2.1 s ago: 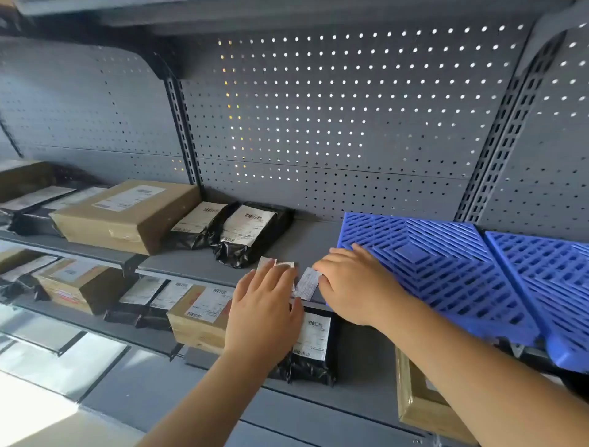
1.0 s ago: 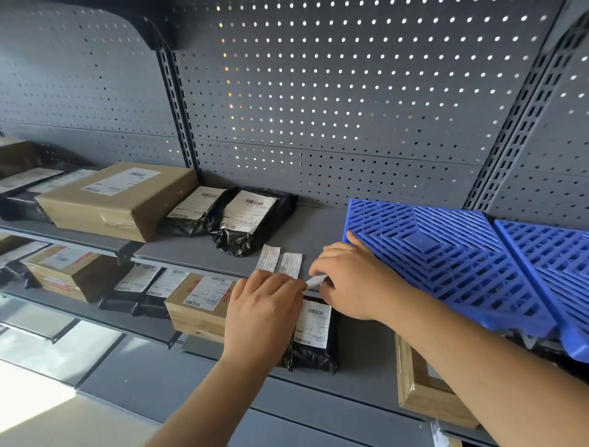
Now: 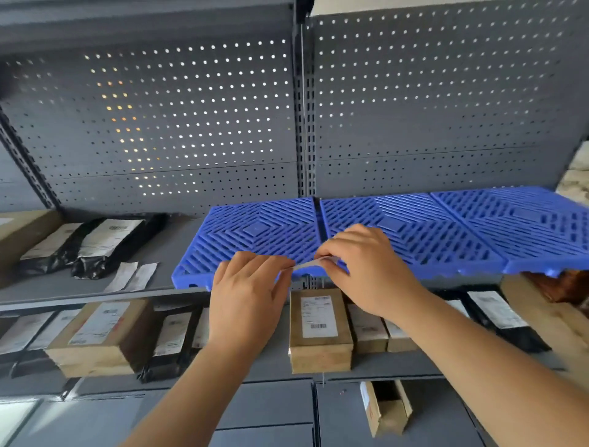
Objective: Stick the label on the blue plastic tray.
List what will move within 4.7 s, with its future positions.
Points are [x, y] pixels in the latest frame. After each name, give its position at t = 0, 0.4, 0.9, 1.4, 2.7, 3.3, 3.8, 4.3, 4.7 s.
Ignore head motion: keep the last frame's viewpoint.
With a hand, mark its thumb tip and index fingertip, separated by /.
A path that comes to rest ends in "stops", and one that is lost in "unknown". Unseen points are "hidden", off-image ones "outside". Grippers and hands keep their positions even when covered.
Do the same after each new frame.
white paper label: [308, 264] [482, 272] [577, 249] [588, 242] outside [586, 249] stops
left hand: [285, 269]/[284, 265] [458, 276]/[451, 271] [548, 247]/[551, 246] [569, 242]/[573, 244] [587, 260]/[578, 249] [429, 284]/[407, 266] [217, 350]/[202, 326] [143, 309]/[130, 292] [136, 295]/[131, 280]
right hand: [320, 261]/[319, 263] [505, 269]/[497, 269] outside outside outside [460, 265]/[444, 245] [253, 307]/[247, 289] [159, 268]/[155, 260] [152, 251]/[145, 250]

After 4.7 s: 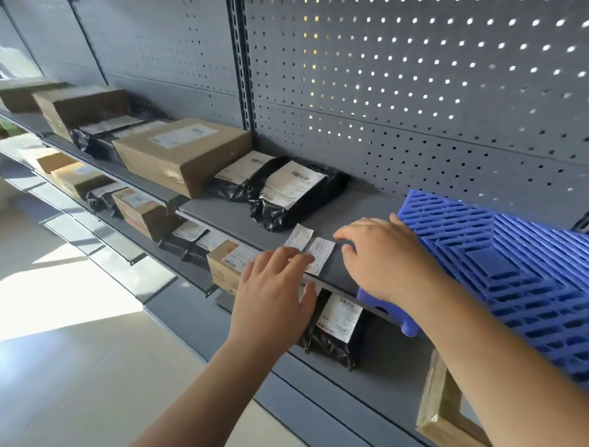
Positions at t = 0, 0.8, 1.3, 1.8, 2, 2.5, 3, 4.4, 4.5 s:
white paper label: [318, 255] [321, 264] [340, 251] [534, 319] outside outside outside outside outside
left hand: [310, 284]/[308, 261] [298, 276]/[303, 274] [306, 244]/[312, 241] [514, 311]/[514, 303] outside outside outside outside outside
right hand: [346, 239]/[333, 229] [330, 261]/[309, 254] [348, 252]/[343, 253] outside/[586, 334] outside outside outside outside outside

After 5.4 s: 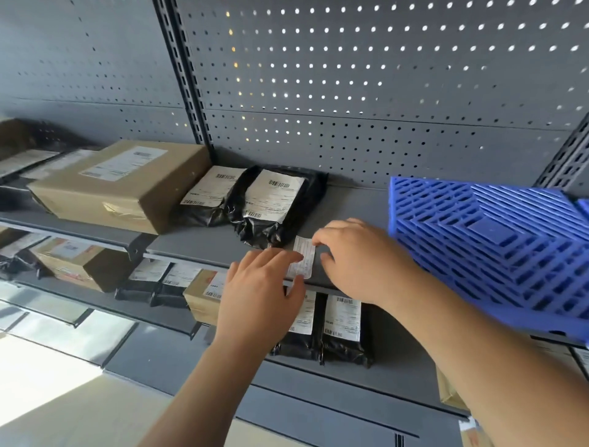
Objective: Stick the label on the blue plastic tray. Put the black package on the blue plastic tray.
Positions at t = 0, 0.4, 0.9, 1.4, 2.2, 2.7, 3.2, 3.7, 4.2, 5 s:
white paper label: [302, 257] [303, 259] [309, 273] [376, 254] [533, 286] [513, 295] [507, 295] [513, 293] [503, 284] [503, 284]
left hand: [297, 279]/[297, 260] [294, 284]/[299, 273] [291, 280]/[296, 277] [350, 255]/[358, 251] [528, 283]/[528, 280] [513, 299]/[509, 296] [517, 305]/[506, 299] [546, 320]/[532, 307] outside outside
right hand: [328, 249]/[315, 244] [322, 256]/[296, 251] [311, 279]/[308, 274] [405, 257]/[402, 255] outside [586, 327]/[577, 320] [583, 324]/[578, 318] outside outside outside

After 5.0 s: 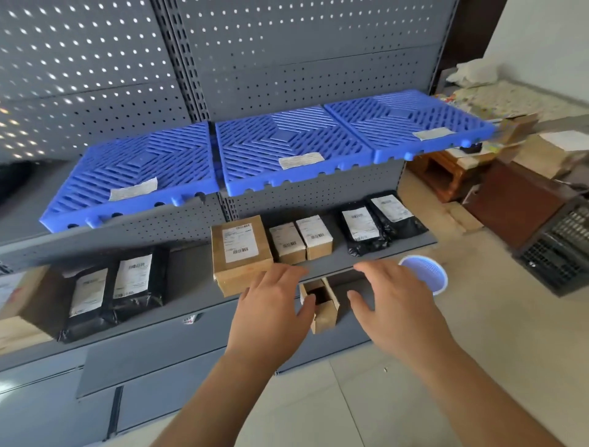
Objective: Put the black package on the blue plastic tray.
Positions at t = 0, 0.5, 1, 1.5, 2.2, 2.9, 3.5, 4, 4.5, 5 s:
black package with shipping label: [362, 228] [362, 228] [362, 228] [362, 228] [362, 225] [355, 229] [360, 244] [379, 244] [425, 246] [477, 219]
black package with shipping label: [395, 213] [395, 213] [395, 213] [395, 213] [395, 211] [395, 215] [409, 227] [439, 225] [508, 215] outside
left hand: [310, 292]/[307, 267] [450, 261]/[436, 236] [436, 234]/[420, 220] [413, 219]/[399, 213] [387, 220]/[372, 211] [381, 220]/[365, 215] [392, 233]/[372, 223] [416, 226]/[392, 216] [483, 223]/[449, 207] [585, 193]/[529, 160]
right hand: [354, 297]/[360, 274] [486, 255]/[483, 240] [461, 223]/[460, 213] [431, 210]/[432, 202] [389, 212]/[394, 200] [386, 217]/[388, 208] [399, 228]/[400, 215] [425, 222]/[425, 208] [498, 216]/[489, 195] outside

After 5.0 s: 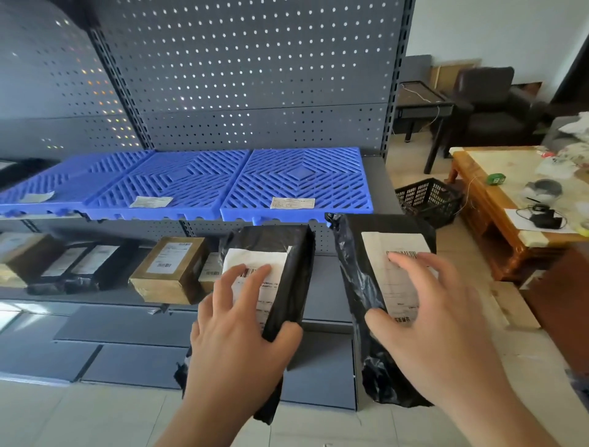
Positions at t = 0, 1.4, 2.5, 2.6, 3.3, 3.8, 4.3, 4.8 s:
black package with shipping label: [256, 313] [261, 156] [267, 165] stops
black package with shipping label: [394, 300] [332, 159] [354, 161] stops
left hand: [291, 330]/[273, 266] [284, 148]/[269, 131] [272, 155]/[256, 141] [259, 157]/[243, 143] [11, 210]/outside outside outside outside
right hand: [369, 314]/[387, 256] [302, 146]/[325, 126] [277, 138]/[290, 123] [262, 142]/[273, 125] [15, 196]/[43, 172] outside outside outside

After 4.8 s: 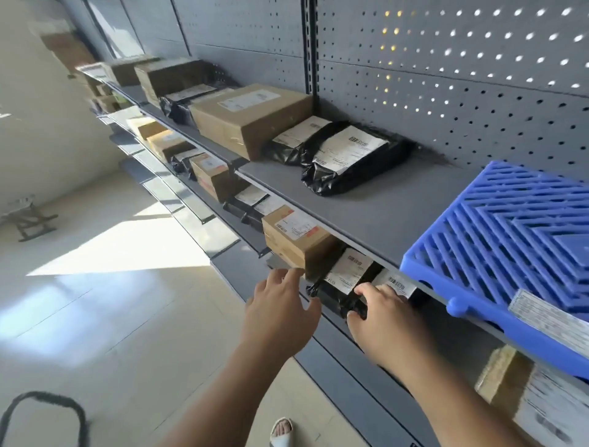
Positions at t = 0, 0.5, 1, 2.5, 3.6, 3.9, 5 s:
black package with shipping label: [344, 276] [344, 276] [344, 272] [331, 295] [356, 384] outside hidden
black package with shipping label: [394, 286] [394, 286] [383, 296] [387, 336] outside outside hidden
left hand: [322, 292]/[305, 262] [328, 285]/[330, 268] [349, 287]/[351, 270] [345, 318]/[346, 282] [350, 443]/[388, 375] outside unknown
right hand: [352, 310]/[355, 293] [361, 302]/[377, 300] [365, 287]/[388, 287] [363, 319]/[393, 308] outside outside unknown

